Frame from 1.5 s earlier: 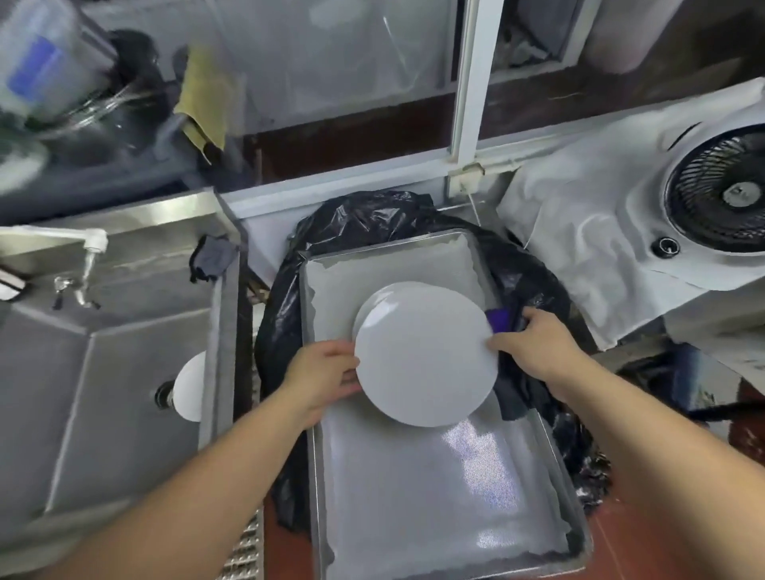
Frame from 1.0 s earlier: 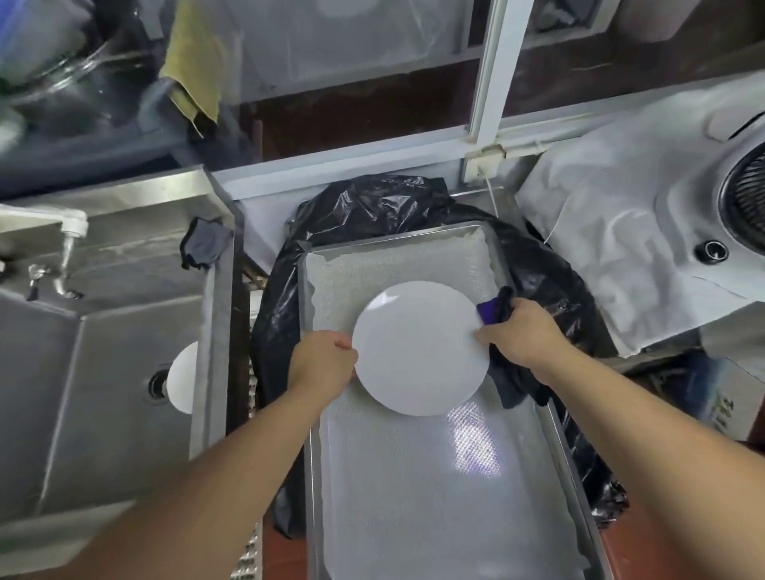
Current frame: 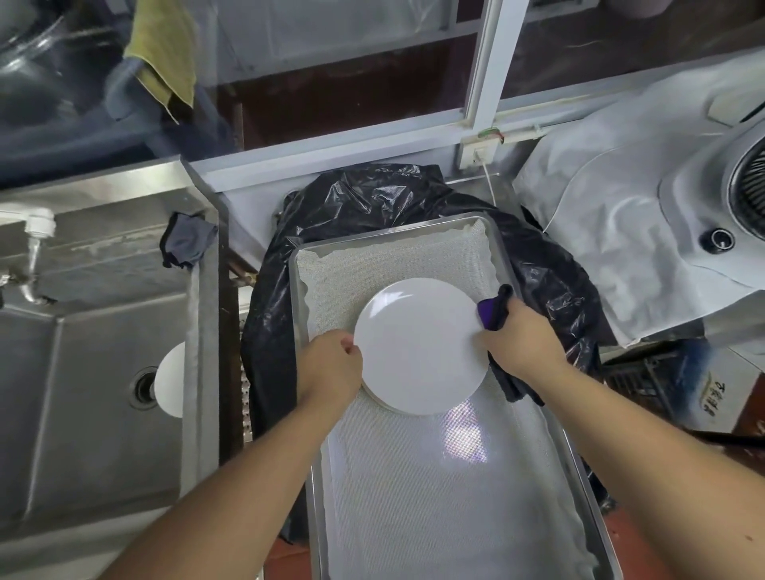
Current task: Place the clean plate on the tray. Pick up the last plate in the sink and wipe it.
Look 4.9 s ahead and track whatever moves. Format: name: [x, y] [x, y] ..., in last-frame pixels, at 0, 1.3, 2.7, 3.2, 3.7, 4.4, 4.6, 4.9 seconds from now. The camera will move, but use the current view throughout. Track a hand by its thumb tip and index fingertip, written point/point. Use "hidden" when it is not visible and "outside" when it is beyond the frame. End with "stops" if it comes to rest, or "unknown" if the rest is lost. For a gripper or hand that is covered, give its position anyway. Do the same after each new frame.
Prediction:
white round plate: [421, 346] [449, 292] stops
dark grey and purple cloth: [502, 353] [199, 553] outside [14, 438] [83, 455] [176, 429] [183, 427] [182, 426]
left hand: [349, 346]/[359, 345] outside outside outside outside/[11, 449] [133, 412]/[123, 420] [157, 404]/[165, 402] [165, 402]/[163, 396]
right hand: [484, 336]/[497, 323] outside/[197, 521] outside [1, 455]/[36, 414] [66, 426]/[106, 410] [177, 396]/[200, 400] [187, 395]/[210, 396] [187, 396]/[204, 396]

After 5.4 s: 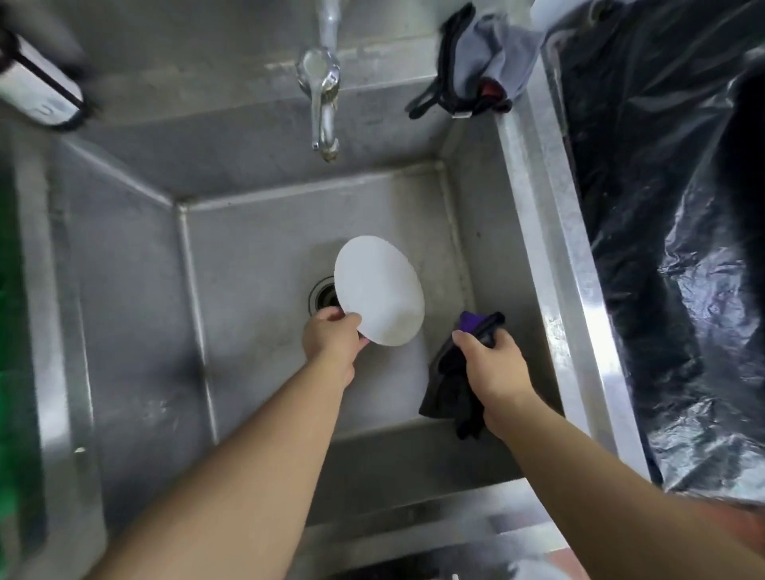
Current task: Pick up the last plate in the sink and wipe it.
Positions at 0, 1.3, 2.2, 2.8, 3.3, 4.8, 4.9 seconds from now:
left hand: [359, 321]/[350, 311] outside unknown

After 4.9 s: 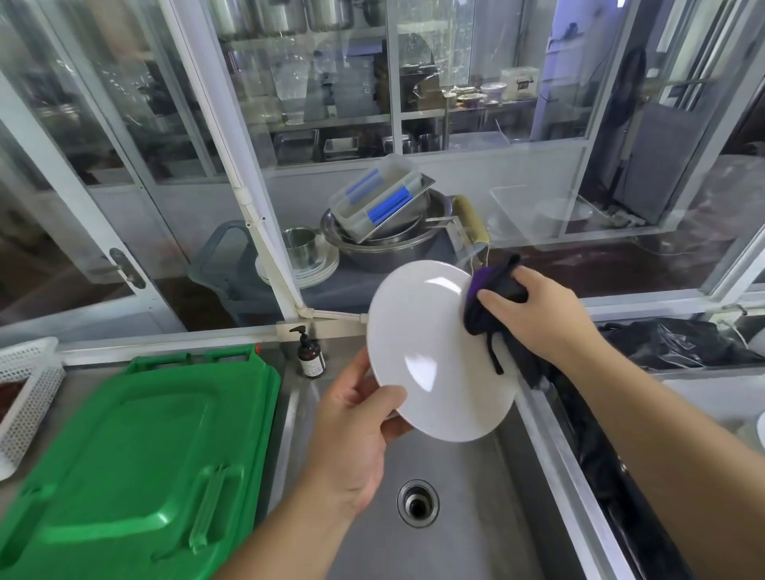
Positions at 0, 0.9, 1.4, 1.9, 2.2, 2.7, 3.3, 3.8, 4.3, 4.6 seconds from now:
white round plate: [442, 350] [448, 365] [445, 334] [446, 356] [443, 338] [446, 321] [443, 324] [448, 336] stops
dark grey and purple cloth: [494, 305] [525, 357] [498, 394] [530, 351] [515, 364] [516, 366] [517, 356] [517, 381] [516, 352] [460, 378]
left hand: [409, 395]/[404, 344] [389, 380]/[408, 340] [423, 397]/[404, 342] [382, 365]/[404, 333] [394, 360]/[402, 323] [400, 349]/[396, 325] [396, 359]/[396, 312] [418, 371]/[400, 338] [414, 385]/[421, 359] [422, 392]/[434, 366]
right hand: [482, 290]/[491, 288] [507, 326]/[514, 316] [498, 355]/[499, 358] [511, 321]/[515, 310] [507, 326]/[516, 324] [507, 331]/[512, 333] [507, 316]/[514, 319] [505, 343]/[510, 347] [494, 343]/[527, 329] [445, 394]/[468, 380]

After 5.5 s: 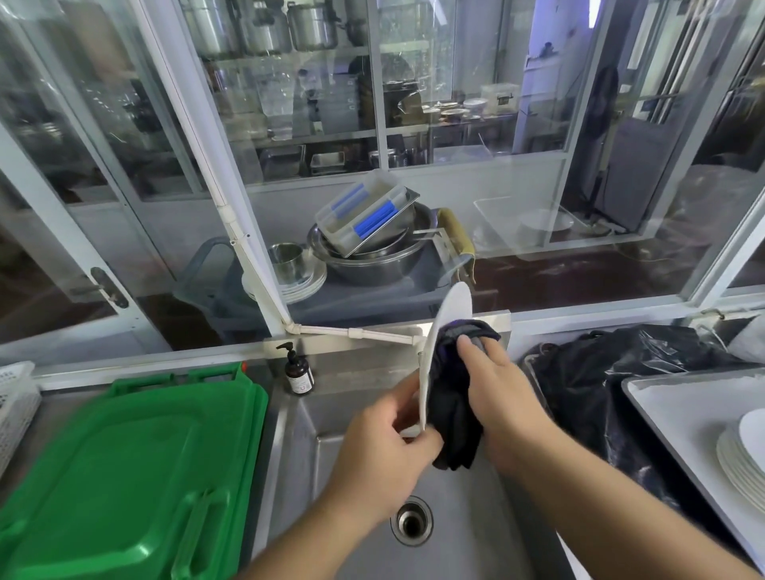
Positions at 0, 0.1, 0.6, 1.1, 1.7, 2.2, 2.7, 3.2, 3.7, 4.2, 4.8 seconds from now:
white round plate: [440, 347] [442, 350] [452, 372] [451, 374] [416, 388] [440, 428] [439, 420] [433, 396] [419, 377] [427, 410] [417, 380]
dark grey and purple cloth: [454, 390] [460, 386] [489, 431] [491, 453] [510, 433] [420, 360] [449, 338] [512, 411] [500, 413] [510, 419] [480, 439]
left hand: [429, 428]/[449, 377] [432, 423]/[444, 362] [437, 448]/[449, 373] [380, 386]/[391, 383] [370, 402]/[377, 379] [409, 426]/[421, 410] [404, 433]/[418, 417] [412, 433]/[402, 399] [390, 397]/[394, 376] [384, 401]/[389, 385] [432, 434]/[409, 391]
right hand: [459, 341]/[446, 344] [468, 323]/[449, 335] [494, 339]/[440, 354] [517, 362]/[460, 344] [521, 388]/[492, 392] [427, 361]/[416, 344] [439, 322]/[441, 313] [492, 357]/[483, 369] [489, 354]/[470, 382] [487, 363]/[480, 375] [483, 378]/[446, 422]

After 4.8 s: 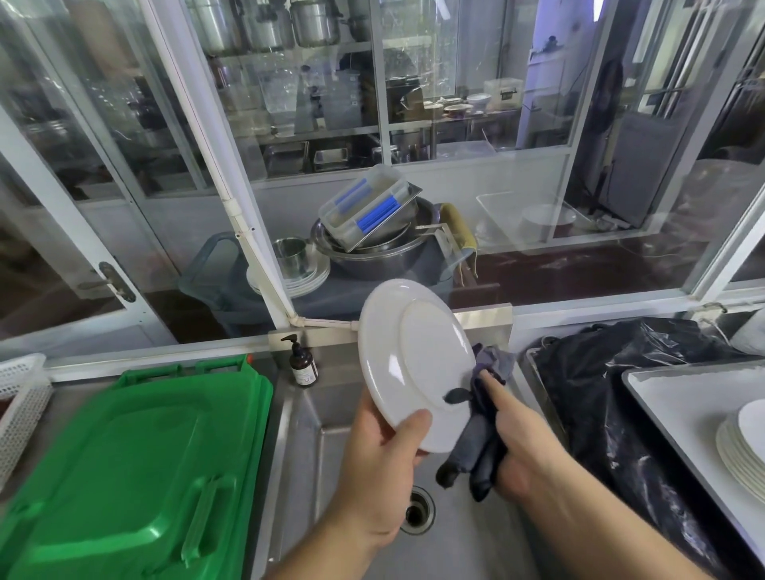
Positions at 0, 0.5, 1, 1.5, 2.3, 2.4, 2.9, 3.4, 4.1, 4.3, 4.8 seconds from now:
white round plate: [417, 365] [428, 378] [427, 362] [431, 376] [446, 396] [433, 381] [447, 402] [419, 365] [431, 382] [431, 390] [473, 398]
dark grey and purple cloth: [478, 421] [512, 397] [485, 423] [507, 412] [477, 353] [482, 361] [445, 365] [497, 402] [500, 429] [493, 462] [529, 490]
left hand: [431, 415]/[410, 374] [395, 376]/[397, 355] [437, 413]/[420, 362] [397, 393]/[402, 359] [427, 413]/[435, 390] [411, 401]/[423, 380] [423, 420]/[437, 400] [403, 400]/[411, 373] [394, 448]/[432, 407] [383, 459]/[437, 422] [409, 444]/[416, 435]
right hand: [481, 363]/[445, 405] [496, 342]/[485, 350] [485, 370]/[459, 407] [496, 352]/[502, 357] [470, 350]/[474, 347] [473, 358]/[479, 356] [434, 363]/[450, 359] [488, 339]/[483, 343] [503, 326]/[451, 372] [489, 372]/[461, 384] [537, 396]/[502, 386]

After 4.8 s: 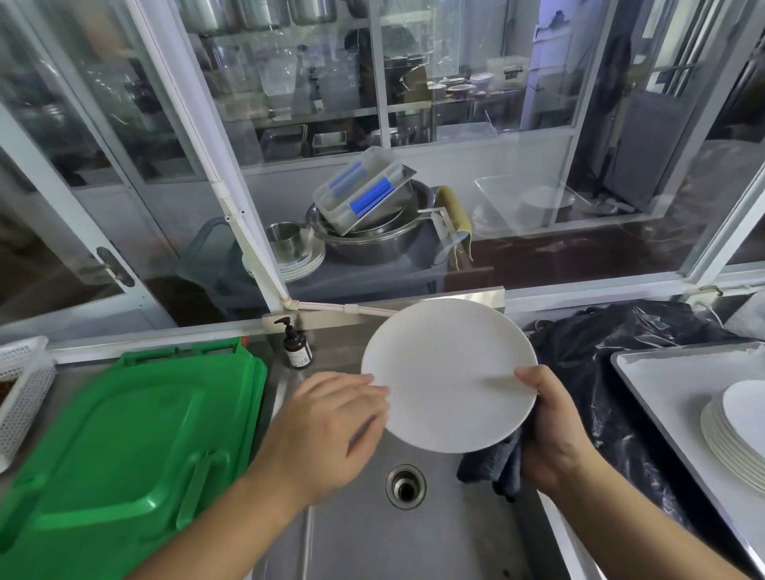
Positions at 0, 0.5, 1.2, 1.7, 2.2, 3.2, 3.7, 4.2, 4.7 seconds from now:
white round plate: [449, 374] [485, 406] [588, 517] outside outside outside outside outside outside
dark grey and purple cloth: [498, 460] [549, 491] outside outside hidden outside outside outside outside
left hand: [383, 417]/[391, 409] [399, 398]/[410, 394] [489, 478]/[508, 464] outside outside outside outside/[754, 425] [753, 427]/outside [750, 426]/outside
right hand: [510, 372]/[478, 363] [550, 395]/[513, 390] [707, 566]/[693, 561] outside unknown

